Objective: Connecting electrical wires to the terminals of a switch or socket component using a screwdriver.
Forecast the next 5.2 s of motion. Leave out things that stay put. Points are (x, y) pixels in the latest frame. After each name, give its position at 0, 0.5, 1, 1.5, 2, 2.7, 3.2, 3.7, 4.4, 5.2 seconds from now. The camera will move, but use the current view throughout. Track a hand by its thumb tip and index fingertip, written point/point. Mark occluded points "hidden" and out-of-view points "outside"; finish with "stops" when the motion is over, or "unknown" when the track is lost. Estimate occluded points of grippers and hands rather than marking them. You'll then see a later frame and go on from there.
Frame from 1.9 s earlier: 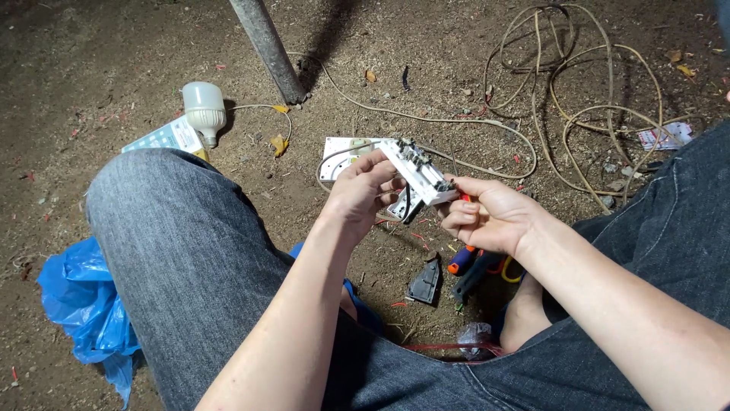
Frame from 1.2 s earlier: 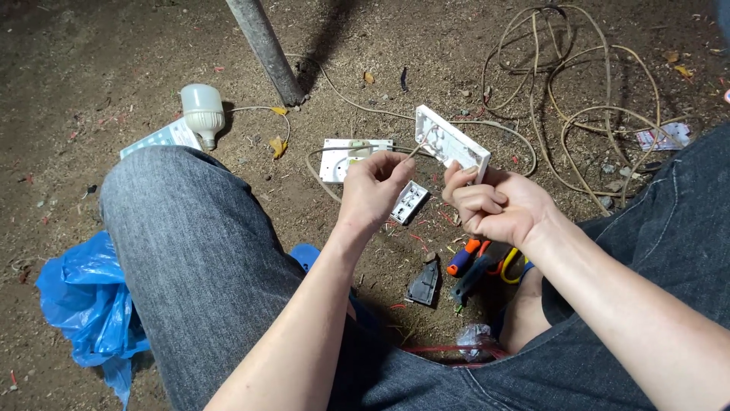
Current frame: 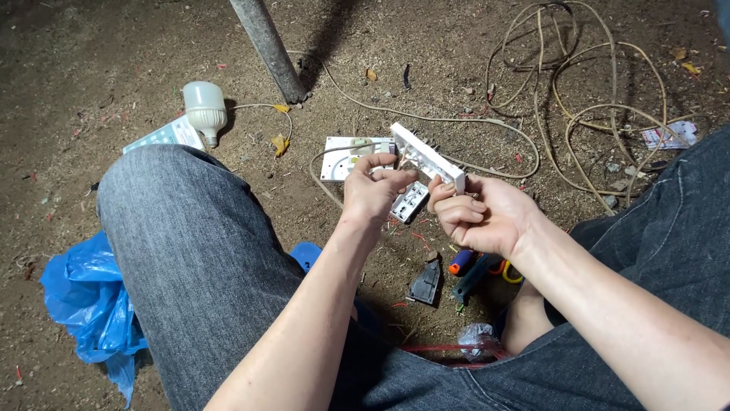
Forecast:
white socket base with metal terminals: (428, 158) (419, 169) (408, 180) (405, 192) (394, 184) (390, 165) (377, 187) (376, 197) (377, 199) (393, 192)
white socket cover: (409, 202) (409, 202) (409, 202) (409, 202) (409, 202) (409, 202) (409, 202) (409, 202) (355, 137) (495, 123)
yellow and red screwdriver: hidden (454, 196) (433, 189) (430, 195) (446, 179) (438, 185) (473, 228) (452, 228) (465, 227) (491, 224)
long beige electrical cable: (382, 146) (450, 161) stops
left hand: (422, 175)/(396, 160) (381, 166)/(382, 170) (381, 158)/(388, 172) (371, 162)/(392, 176) (352, 161)/(365, 165) (358, 154)/(369, 151) (358, 166)/(365, 172) (371, 184)/(376, 197) (379, 195)/(386, 198) (375, 168)/(382, 177)
right hand: (452, 181)/(443, 178) (442, 175)/(436, 183) (421, 192)/(418, 195) (420, 197)/(416, 202) (428, 177)/(421, 185) (421, 165)/(420, 177) (470, 241)/(473, 241) (442, 230)/(442, 229) (423, 215)/(435, 216) (455, 180)/(461, 193)

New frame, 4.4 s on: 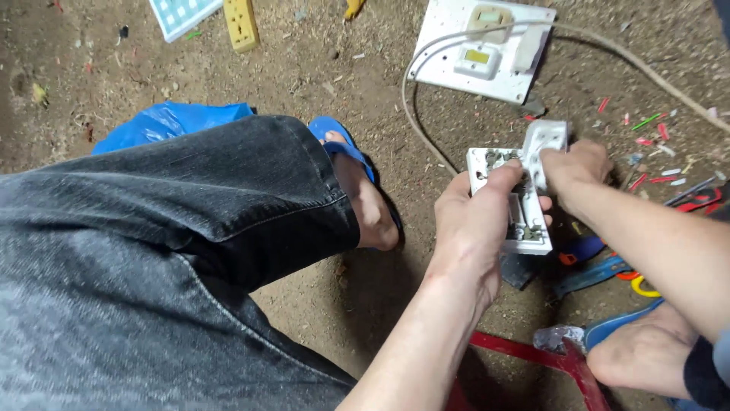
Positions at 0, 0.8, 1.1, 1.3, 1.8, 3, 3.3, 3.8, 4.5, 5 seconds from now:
white socket base with metal terminals: (510, 201) (666, 366) (644, 357) (577, 277) (642, 216) outside stops
white socket cover: (544, 146) outside outside outside outside (652, 212) (525, 210) outside outside hidden
yellow and red screwdriver: (635, 221) outside (728, 330) (711, 328) (700, 308) (632, 306) (673, 285) hidden hidden hidden
left hand: (508, 172)/(515, 170) (531, 153)/(532, 153) (537, 176)/(519, 179) (522, 175)/(494, 177) (604, 162)/(562, 157) (532, 151)/(519, 160) (492, 180)/(484, 167) (656, 177)/(580, 173) (596, 212)/(574, 226) outside/(690, 214)
right hand: (548, 157)/(567, 159) (720, 206)/(710, 223) outside/(712, 237) outside/(712, 239) (711, 235)/(696, 242) (607, 208)/(586, 232) (689, 217)/(629, 202) (645, 223)/(571, 229) (684, 218)/(620, 193) (658, 224)/(643, 213)

